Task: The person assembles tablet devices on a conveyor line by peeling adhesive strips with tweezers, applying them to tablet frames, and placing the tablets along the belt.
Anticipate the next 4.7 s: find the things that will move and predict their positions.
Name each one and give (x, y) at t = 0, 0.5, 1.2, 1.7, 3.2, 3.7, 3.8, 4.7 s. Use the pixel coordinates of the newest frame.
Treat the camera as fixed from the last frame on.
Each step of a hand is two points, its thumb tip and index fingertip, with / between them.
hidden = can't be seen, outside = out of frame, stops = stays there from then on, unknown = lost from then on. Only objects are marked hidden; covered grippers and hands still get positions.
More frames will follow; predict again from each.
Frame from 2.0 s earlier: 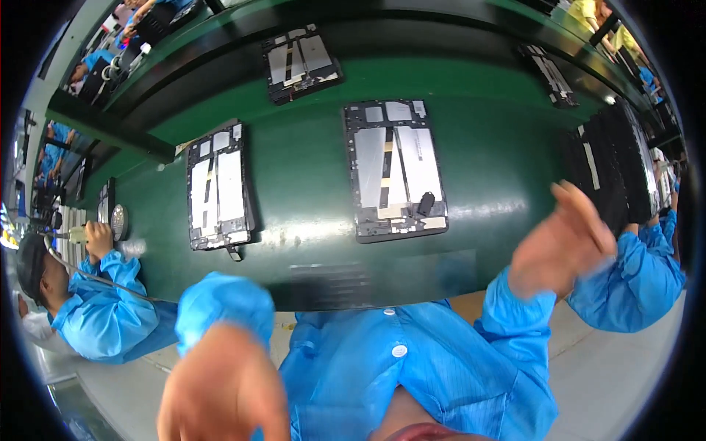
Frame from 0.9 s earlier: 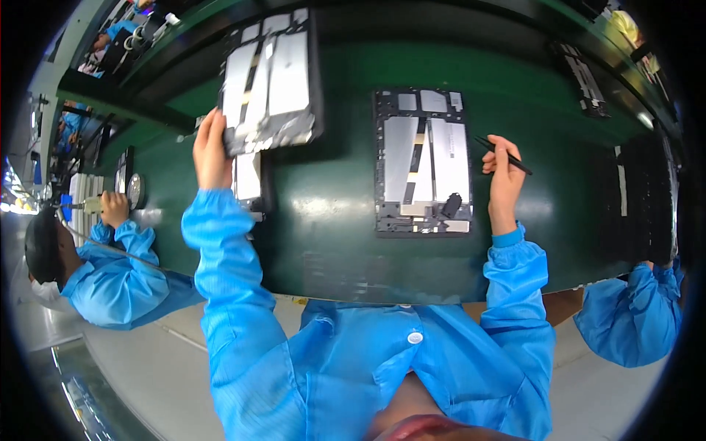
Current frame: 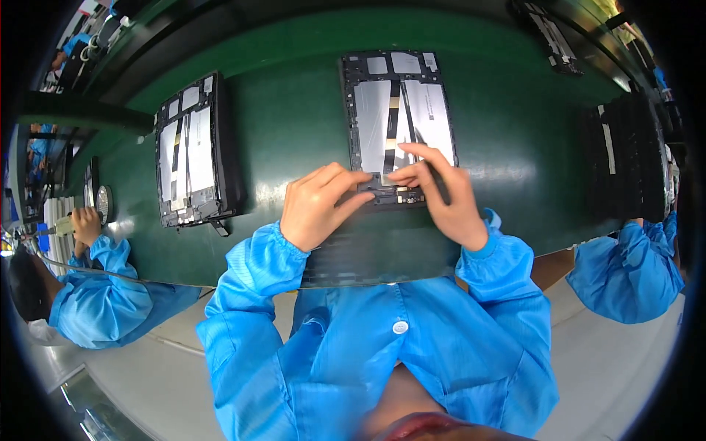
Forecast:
black tweezers: (420, 154) (408, 194) (407, 191) (409, 192) (445, 203) (432, 213) (425, 216) (459, 228)
left hand: (364, 197)/(363, 182) (365, 203)/(368, 194) (367, 210)/(366, 202) (345, 221)/(370, 203) (352, 214)/(375, 202) (349, 212)/(370, 203) (348, 209)/(369, 202) (376, 283)/(386, 254)
right hand: (419, 163)/(404, 146) (384, 201)/(379, 175) (386, 201)/(379, 175) (388, 200)/(378, 174) (424, 200)/(419, 193) (417, 209)/(398, 197) (411, 212)/(395, 200) (441, 229)/(431, 223)

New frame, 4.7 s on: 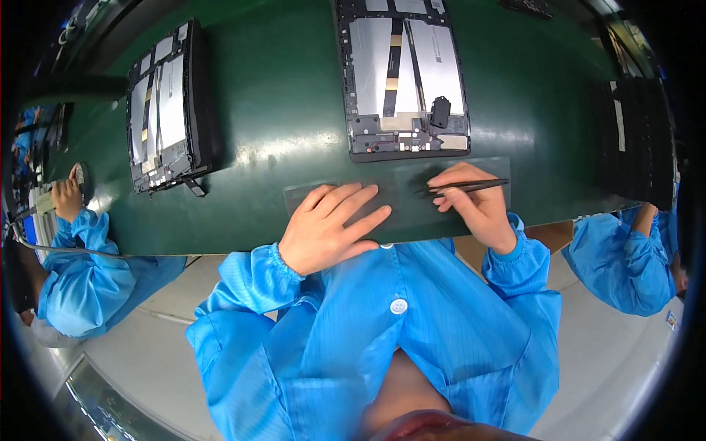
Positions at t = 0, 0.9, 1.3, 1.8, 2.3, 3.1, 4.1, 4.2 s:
black tweezers: (468, 186) (446, 157) (406, 95) (396, 94) (396, 98) (415, 96) (433, 109) (433, 110)
small black adhesive strip: hidden (399, 196) (378, 149) (376, 149) (375, 152) (381, 149) (386, 150) (386, 150)
left hand: (372, 246)/(383, 212) (366, 251)/(385, 232) (352, 172)/(361, 157) (345, 170)/(357, 156) (345, 171)/(357, 157) (342, 179)/(368, 156) (342, 176)/(374, 154) (341, 176)/(374, 154)
right hand: (448, 185)/(436, 179) (430, 154)/(432, 151) (386, 95)/(392, 100) (376, 98)/(382, 98) (374, 101)/(385, 104) (394, 97)/(401, 101) (412, 114)/(421, 114) (412, 113)/(421, 113)

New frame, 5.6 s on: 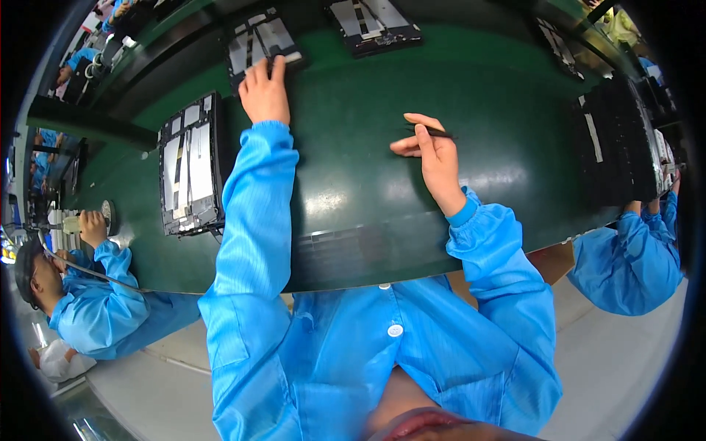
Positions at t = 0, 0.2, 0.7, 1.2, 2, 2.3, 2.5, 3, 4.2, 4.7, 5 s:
black tweezers: (430, 131) (437, 115) (425, 45) (455, 156) (383, 184) (382, 185) (383, 181) (383, 180) (414, 192) (400, 203) (406, 192)
open tablet frame with silver panels: (263, 46) (218, 78) stops
open tablet frame with silver panels: (372, 21) (372, 21) (363, 22) (375, 123) stops
left hand: (279, 79)/(280, 58) (320, 73)/(320, 50) (342, 67)/(325, 42) (347, 200)/(331, 154) (352, 203)/(348, 194) (350, 204)/(347, 194) (348, 205)/(347, 195) (326, 217)/(349, 198) (334, 215)/(354, 195) unknown
right hand: (418, 126)/(403, 119) (419, 108)/(425, 89) (412, 42)/(426, 32) (431, 158)/(440, 132) (365, 193)/(360, 173) (366, 193)/(360, 174) (365, 194)/(361, 172) (365, 191)/(360, 168) (390, 196)/(380, 183) (381, 202)/(368, 191) (387, 199)/(374, 187)

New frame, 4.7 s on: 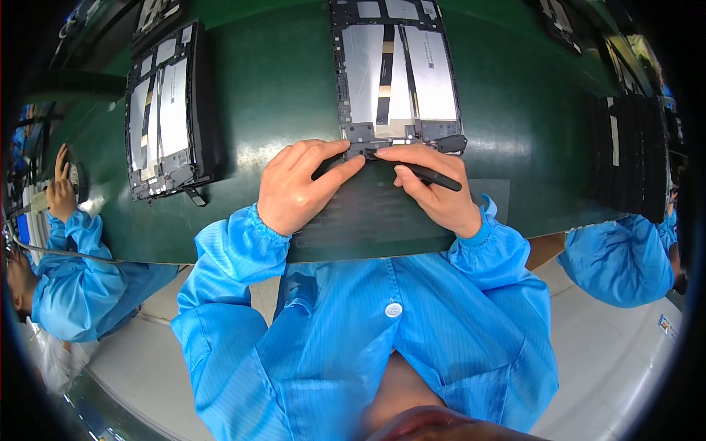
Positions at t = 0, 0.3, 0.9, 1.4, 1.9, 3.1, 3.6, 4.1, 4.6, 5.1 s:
black tweezers: (421, 172) (430, 160) (423, 196) (444, 166) (399, 101) (404, 101) (425, 115) (429, 114) (428, 114) (440, 111)
small black adhesive strip: hidden hidden (387, 220) (397, 207) (371, 155) (373, 154) (379, 154) stops
right hand: (399, 168)/(384, 153) (406, 165)/(391, 149) (405, 207)/(412, 199) (425, 166)/(429, 161) (379, 104)/(384, 106) (386, 100)/(394, 102) (408, 120)/(414, 116) (409, 117)/(417, 116) (407, 115)/(416, 116) (422, 105)/(428, 108)

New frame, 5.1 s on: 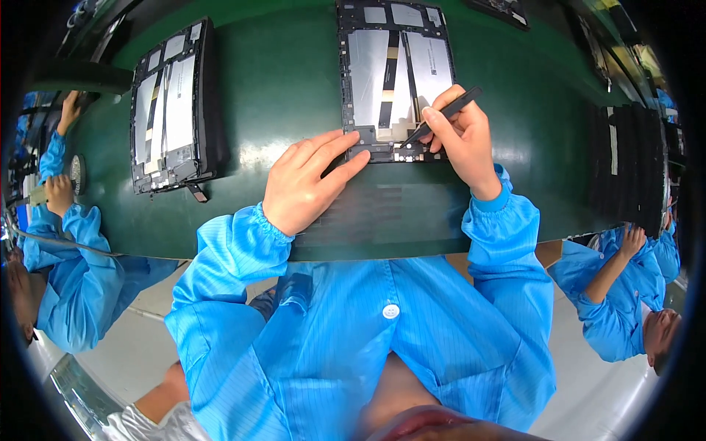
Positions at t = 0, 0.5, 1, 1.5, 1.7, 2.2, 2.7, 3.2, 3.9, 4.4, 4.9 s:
black tweezers: (440, 117) (485, 86) (511, 22) (505, 52) (492, 115) (497, 158) (415, 149) (413, 152) (417, 149) (408, 155) (408, 156)
open tablet frame with silver panels: (397, 78) outside (155, 19) stops
open tablet frame with silver panels: (499, 9) (499, 9) (499, 9) (457, 5) (444, 49) (403, 86) stops
left hand: (341, 179)/(365, 155) (298, 14)/outside (419, 6)/outside (391, 15)/(385, 7) (374, 104)/(361, 58) (356, 183)/(360, 135) (375, 169)/(380, 156) (369, 168)/(370, 155) (371, 172)/(369, 154) (362, 175)/(361, 165) (334, 188)/(364, 168)
right hand: (423, 111)/(429, 114) (478, 73)/(468, 58) (501, 19)/(522, 17) (489, 46)/(503, 35) (461, 125)/(481, 84) (456, 160)/(476, 128) (398, 152)/(389, 126) (386, 163)/(386, 136) (387, 164)/(389, 137) (383, 166)/(380, 139) (383, 165)/(380, 137)

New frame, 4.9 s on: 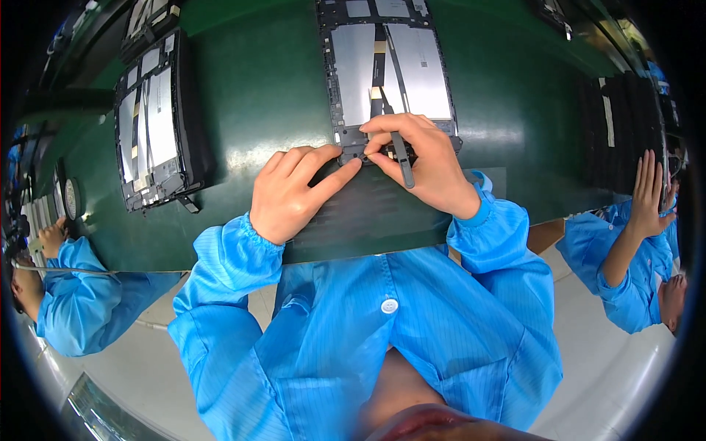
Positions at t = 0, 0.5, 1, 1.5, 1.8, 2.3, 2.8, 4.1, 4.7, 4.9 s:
black tweezers: (398, 146) (399, 150) (421, 169) (437, 166) (418, 177) (429, 182) (414, 178) (384, 99) stops
small black adhesive strip: hidden hidden hidden hidden hidden hidden (383, 200) (363, 159) stops
left hand: (325, 185)/(354, 162) (327, 183)/(361, 158) (333, 182)/(362, 155) (325, 183)/(355, 162) (323, 183)/(353, 162) (347, 233)/(378, 221) (350, 232)/(378, 218) (335, 177)/(346, 164) stops
right hand: (373, 157)/(367, 128) (376, 154)/(368, 127) (398, 168)/(384, 148) (410, 161)/(399, 145) (392, 173)/(378, 157) (412, 186)/(399, 180) (392, 190)/(400, 183) (365, 102)/(371, 108) stops

